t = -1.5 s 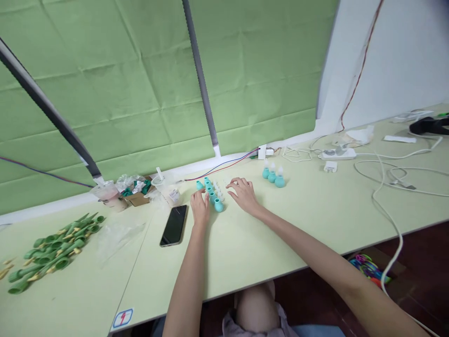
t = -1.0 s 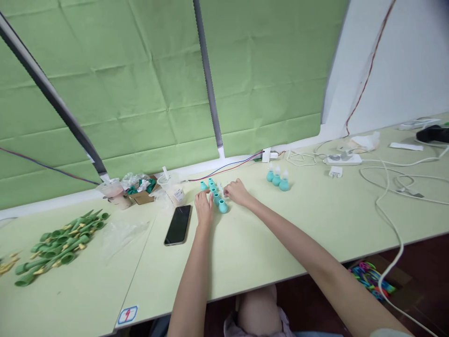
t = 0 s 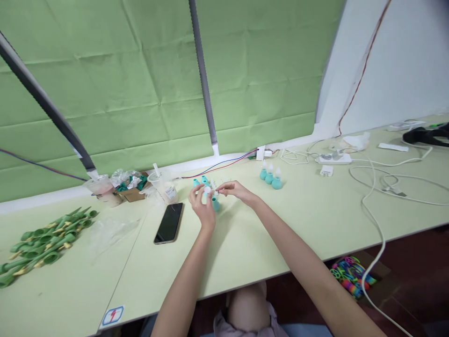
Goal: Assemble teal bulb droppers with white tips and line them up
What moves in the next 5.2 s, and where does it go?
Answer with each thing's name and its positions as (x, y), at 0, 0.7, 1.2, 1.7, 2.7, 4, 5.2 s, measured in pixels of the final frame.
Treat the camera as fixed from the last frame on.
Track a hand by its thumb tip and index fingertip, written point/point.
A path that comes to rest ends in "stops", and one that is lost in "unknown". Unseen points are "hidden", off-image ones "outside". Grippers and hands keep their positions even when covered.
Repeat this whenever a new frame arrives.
white dropper cap: (208, 190) (188, 192) (217, 196) (223, 196) (225, 197) (232, 202) hidden
left hand: (208, 191)/(207, 188) (190, 191)/(195, 194) (221, 196)/(220, 195) (222, 197)/(221, 195) (219, 200)/(221, 195) (228, 204)/(230, 198) (202, 193)/(201, 189)
right hand: (220, 191)/(217, 191) (221, 183)/(219, 186) (226, 184)/(223, 184) (228, 194)/(222, 196) (227, 198)/(224, 195) (228, 193)/(224, 195) (255, 188)/(256, 185)

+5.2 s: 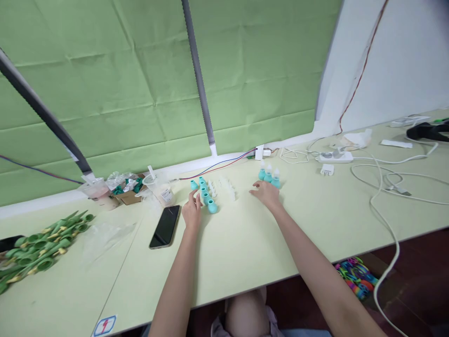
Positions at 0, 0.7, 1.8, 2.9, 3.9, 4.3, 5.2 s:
translucent dropper tip: (215, 196) (214, 191) (196, 195) (195, 190) (219, 195) stops
left hand: (198, 196)/(197, 192) (195, 196)/(196, 194) (200, 196)/(197, 190) (196, 194)/(193, 189) (221, 199)/(220, 193) (223, 196)/(224, 188) (220, 194)/(220, 191)
right hand: (252, 189)/(254, 186) (217, 193)/(214, 189) (223, 193)/(225, 191) (218, 193)/(216, 191) (226, 194)/(225, 194) (228, 194)/(224, 192) (256, 196)/(253, 192)

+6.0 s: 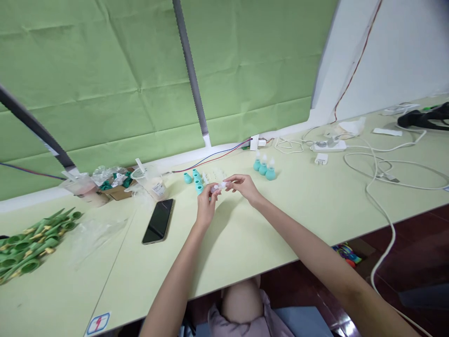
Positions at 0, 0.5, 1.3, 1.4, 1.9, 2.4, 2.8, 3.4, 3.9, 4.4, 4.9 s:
teal bulb: hidden hidden hidden hidden (204, 196) (214, 201) (215, 200) (212, 195) (216, 198) (221, 203) (217, 193)
white dropper cap: (223, 185) (220, 190) (223, 191) (222, 186) (232, 180) (230, 178) (234, 183) (227, 186) (225, 193) (225, 199) (225, 185)
translucent dropper tip: (216, 188) (216, 192) (220, 193) (218, 188) (230, 182) (228, 180) (231, 185) (223, 190) hidden hidden hidden
left hand: (218, 190)/(219, 186) (218, 192)/(218, 189) (221, 194)/(222, 190) (221, 192)/(220, 187) (214, 199)/(205, 187) (217, 204)/(219, 195) (221, 202)/(222, 199) (222, 195)/(219, 196) (223, 198)/(220, 198) (225, 204)/(218, 203) (219, 193)/(215, 185)
right hand: (224, 185)/(224, 183) (222, 189)/(224, 188) (224, 191)/(228, 190) (223, 189)/(224, 184) (234, 175)/(232, 174) (234, 176)/(229, 175) (235, 180)/(229, 179) (226, 193)/(222, 185) (224, 194)/(221, 194) (225, 199)/(224, 203) (224, 192)/(224, 171)

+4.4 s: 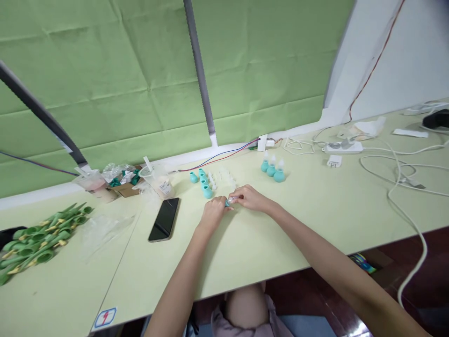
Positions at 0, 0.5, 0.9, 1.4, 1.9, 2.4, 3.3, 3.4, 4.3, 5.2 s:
teal bulb: (227, 203) (223, 193) (226, 190) (243, 185) (286, 180) stops
white dropper cap: (232, 199) (232, 185) (233, 180) (244, 173) (288, 172) stops
left hand: (231, 205)/(224, 203) (225, 194)/(221, 184) (213, 191)/(208, 178) (189, 186)/(186, 180) (189, 185)/(188, 182) (189, 187)/(189, 185) (188, 186)/(189, 184) (190, 185)/(188, 182) (195, 182)/(200, 181) (214, 192)/(211, 196)
right hand: (231, 200)/(230, 203) (231, 193)/(231, 171) (225, 193)/(222, 187) (239, 182)/(239, 179) (287, 181)/(287, 176) (292, 178)/(307, 164) (213, 187)/(213, 186) (213, 183)/(213, 183) (220, 177)/(217, 178) (219, 189)/(219, 193)

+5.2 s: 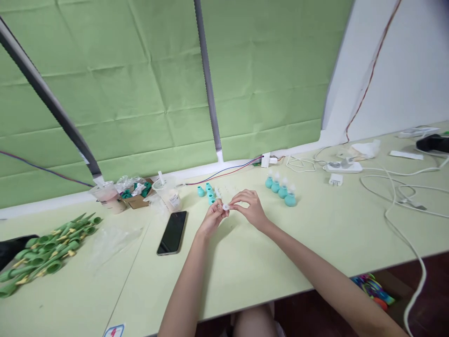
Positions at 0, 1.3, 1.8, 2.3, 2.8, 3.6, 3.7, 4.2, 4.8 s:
left hand: (225, 206)/(221, 209) (230, 205)/(226, 210) (233, 205)/(228, 210) (234, 205)/(230, 211) (234, 204)/(229, 210) (229, 201)/(225, 208) (229, 201)/(225, 207) (232, 202)/(228, 208) (234, 203)/(230, 209)
right hand: (229, 203)/(230, 207) (232, 206)/(232, 206) (235, 204)/(233, 205) (235, 207)/(235, 208) (235, 204)/(233, 204) (234, 203)/(232, 203) (234, 203)/(233, 203) (236, 205)/(233, 201) (238, 206)/(234, 203)

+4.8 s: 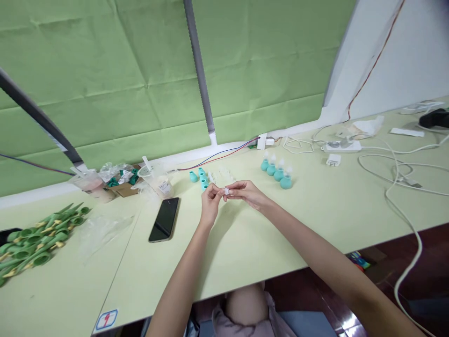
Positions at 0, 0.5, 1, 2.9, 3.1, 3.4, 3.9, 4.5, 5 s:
white dropper cap: (227, 191) (229, 193) (225, 190) (250, 184) (250, 184) (250, 184) (250, 184) (241, 184) (234, 184)
left hand: (225, 189)/(222, 195) (228, 191)/(224, 197) (222, 187)/(221, 194) (196, 186)/(195, 186) stops

